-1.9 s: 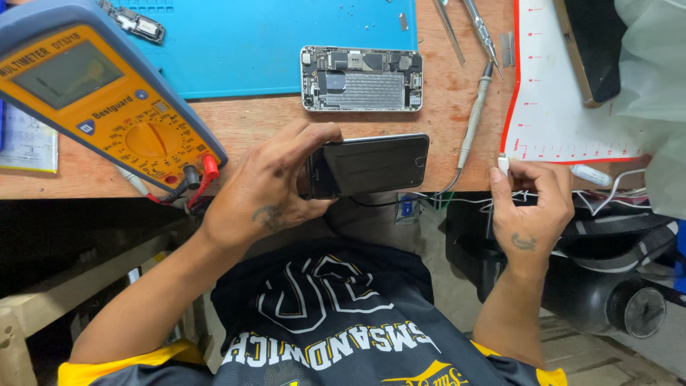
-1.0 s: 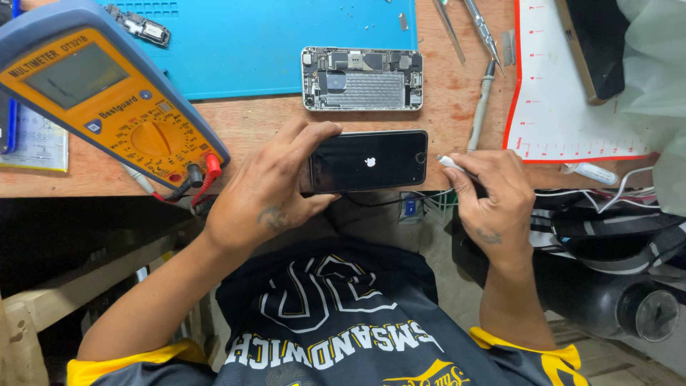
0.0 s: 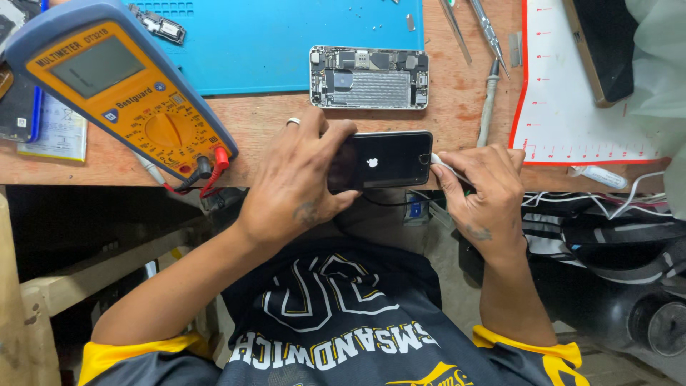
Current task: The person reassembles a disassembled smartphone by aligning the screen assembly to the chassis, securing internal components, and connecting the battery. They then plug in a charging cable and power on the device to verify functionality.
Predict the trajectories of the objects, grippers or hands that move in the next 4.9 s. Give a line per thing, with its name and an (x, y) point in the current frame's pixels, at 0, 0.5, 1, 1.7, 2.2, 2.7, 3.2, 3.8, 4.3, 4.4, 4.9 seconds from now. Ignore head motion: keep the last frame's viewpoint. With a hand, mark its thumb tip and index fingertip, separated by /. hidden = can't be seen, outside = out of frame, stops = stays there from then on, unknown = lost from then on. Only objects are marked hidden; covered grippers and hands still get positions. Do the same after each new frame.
black iPhone: (373, 161) (379, 163) (377, 163) (373, 163) (373, 158) (371, 158) (363, 151) (360, 142) (348, 135) (349, 135) (343, 134)
white charging cable: (439, 162) (470, 165) (457, 171) (445, 167) (441, 159) (438, 155) (453, 143) (461, 134) (481, 141) (485, 141) (464, 137)
left hand: (349, 197)/(350, 128) (361, 193)/(367, 124) (359, 193)/(368, 124) (354, 194)/(367, 124) (355, 190)/(368, 116) (353, 188)/(363, 116) (346, 181)/(347, 112) (346, 173)/(348, 104) (338, 164)/(343, 99) stops
right hand: (433, 167)/(443, 156) (467, 170)/(477, 154) (460, 177)/(466, 157) (459, 176)/(452, 154) (445, 165)/(449, 148) (442, 164)/(450, 143) (494, 144)/(501, 127) (486, 144)/(500, 121) (488, 155)/(507, 130) (488, 155)/(507, 130) (469, 147)/(489, 126)

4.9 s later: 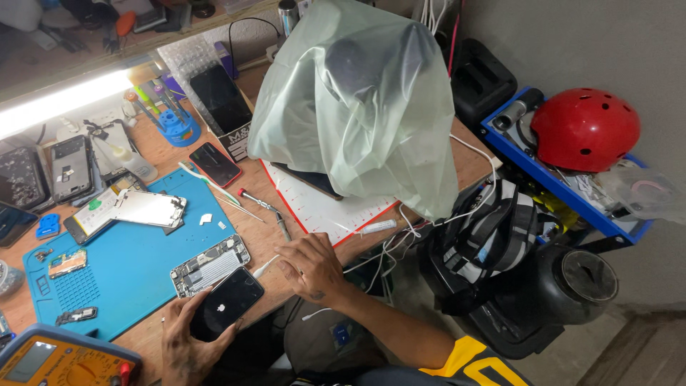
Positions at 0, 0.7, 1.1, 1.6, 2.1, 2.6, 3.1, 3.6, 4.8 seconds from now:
black iPhone: (226, 306) (231, 306) (233, 306) (236, 305) (239, 306) (241, 298) (242, 300) (234, 303) (221, 311)
white charging cable: (268, 264) (273, 273) (273, 272) (273, 272) (271, 276) (272, 269) (284, 262) (277, 265) (265, 275)
left hand: (237, 326)/(210, 290) (243, 328)/(213, 291) (243, 327)/(216, 292) (245, 326)/(217, 288) (244, 325)/(219, 289) (249, 323)/(222, 288) (256, 323)/(222, 288) (246, 320)/(210, 290) (187, 324)/(186, 313)
right hand: (279, 265)/(276, 250) (282, 272)/(283, 265) (281, 271)/(284, 264) (282, 272)/(281, 265) (278, 276)/(274, 268) (277, 271)/(273, 262) (294, 262)/(286, 253) (282, 266)/(274, 250) (261, 261)/(254, 255)

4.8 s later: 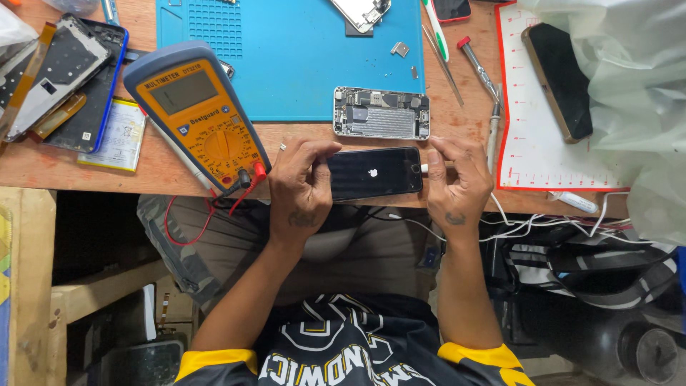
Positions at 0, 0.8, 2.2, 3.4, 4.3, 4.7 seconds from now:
white charging cable: (427, 168) (476, 180) (441, 166) (436, 169) (433, 167) (427, 167)
right hand: (434, 150)/(435, 138) (375, 197)/(400, 165) (418, 159)/(431, 146) (412, 158)/(423, 151) (454, 154)/(449, 146) (457, 157)/(443, 163)

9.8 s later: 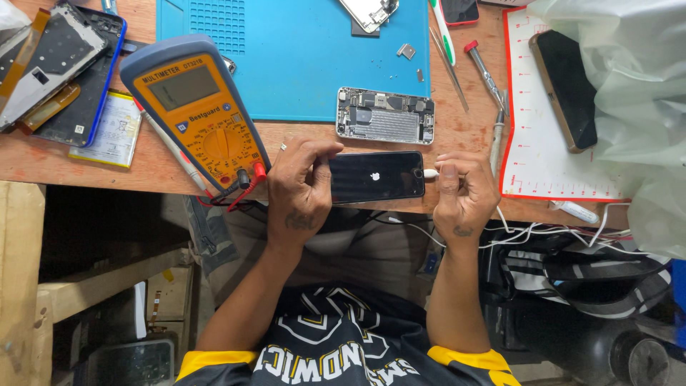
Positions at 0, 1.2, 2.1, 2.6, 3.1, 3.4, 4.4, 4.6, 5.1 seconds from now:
right hand: (447, 163)/(441, 170) (451, 161)/(444, 165) (449, 162)/(442, 167) (450, 161)/(442, 166) (450, 162)/(442, 167) (449, 162)/(441, 169) (443, 160)/(440, 164) (443, 161)/(441, 165) (448, 163)/(469, 149)

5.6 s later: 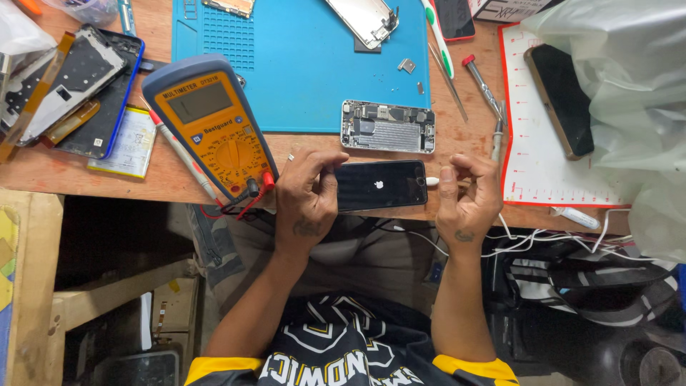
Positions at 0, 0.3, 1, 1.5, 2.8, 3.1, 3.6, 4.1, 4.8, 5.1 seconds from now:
right hand: (446, 168)/(456, 159) (444, 168)/(455, 161) (443, 167)/(452, 161) (443, 166)/(452, 161) (442, 167)/(450, 163) (441, 167)/(450, 163) (440, 168)/(448, 162) (382, 228)/(396, 168) (390, 219)/(392, 158) (390, 218)/(386, 155)

